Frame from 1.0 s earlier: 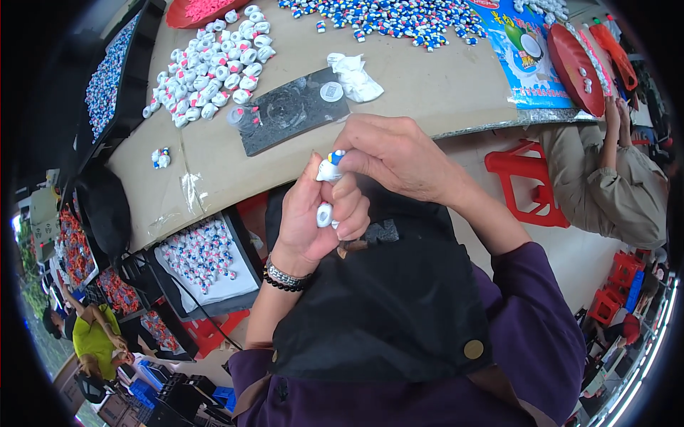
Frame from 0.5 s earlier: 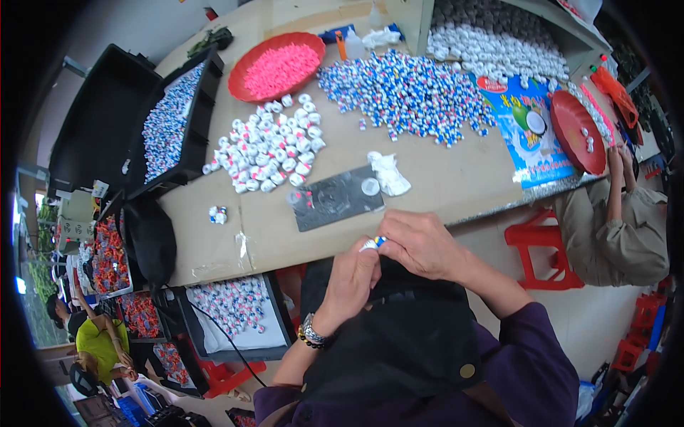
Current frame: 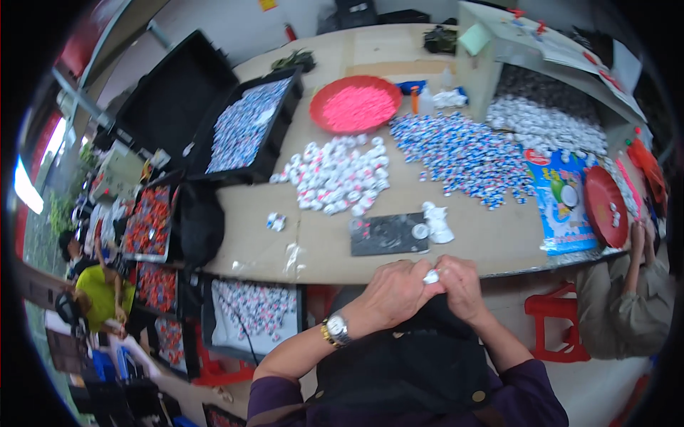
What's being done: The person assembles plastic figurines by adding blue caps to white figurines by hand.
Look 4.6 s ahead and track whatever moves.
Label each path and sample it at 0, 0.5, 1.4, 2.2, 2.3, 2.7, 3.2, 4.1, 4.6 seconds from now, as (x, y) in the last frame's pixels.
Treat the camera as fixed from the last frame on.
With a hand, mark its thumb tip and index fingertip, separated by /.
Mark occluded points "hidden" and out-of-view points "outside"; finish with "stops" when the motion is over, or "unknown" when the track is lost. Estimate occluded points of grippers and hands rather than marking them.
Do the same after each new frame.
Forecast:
white plastic figurine: (431, 278) (429, 281) (429, 273) (426, 264) (422, 266) (419, 268) (422, 272) (420, 274) (418, 292)
white plastic figurine: hidden hidden (415, 302) (405, 287) (404, 286) (399, 279) (400, 285) hidden hidden
left hand: (442, 288)/(427, 276) (436, 296)/(421, 277) (420, 246)/(423, 291) (424, 266)/(430, 265) (428, 272)/(424, 262) (433, 286)/(417, 256) (430, 280)/(423, 262) (427, 283)/(420, 269) (433, 293)/(420, 300)
right hand: (440, 269)/(442, 280) (439, 266)/(436, 284) (426, 286)/(445, 278) (429, 275)/(438, 264) (427, 278)/(437, 265) (437, 274)/(435, 258) (437, 270)/(436, 266) (434, 287)/(434, 268) (439, 298)/(441, 290)

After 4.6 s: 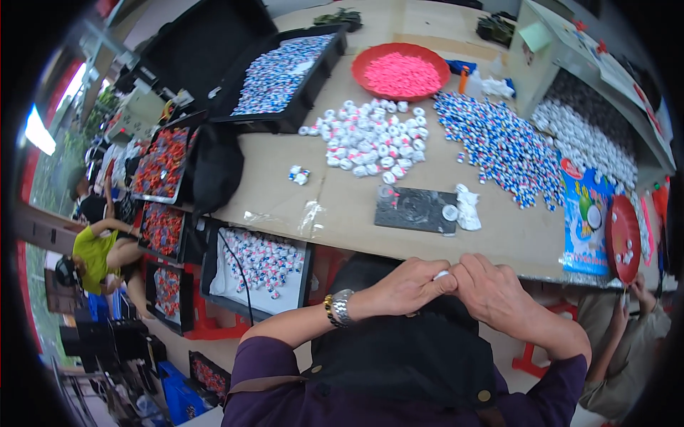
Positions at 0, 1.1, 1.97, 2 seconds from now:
white plastic figurine: (440, 275) (462, 288) hidden hidden
left hand: (456, 280)/(439, 283) (469, 261)/(461, 295) (483, 201)/(476, 219) (489, 202)/(480, 217)
right hand: (460, 286)/(464, 279) (456, 292)/(478, 287) (495, 226)/(480, 220) (499, 226)/(481, 218)

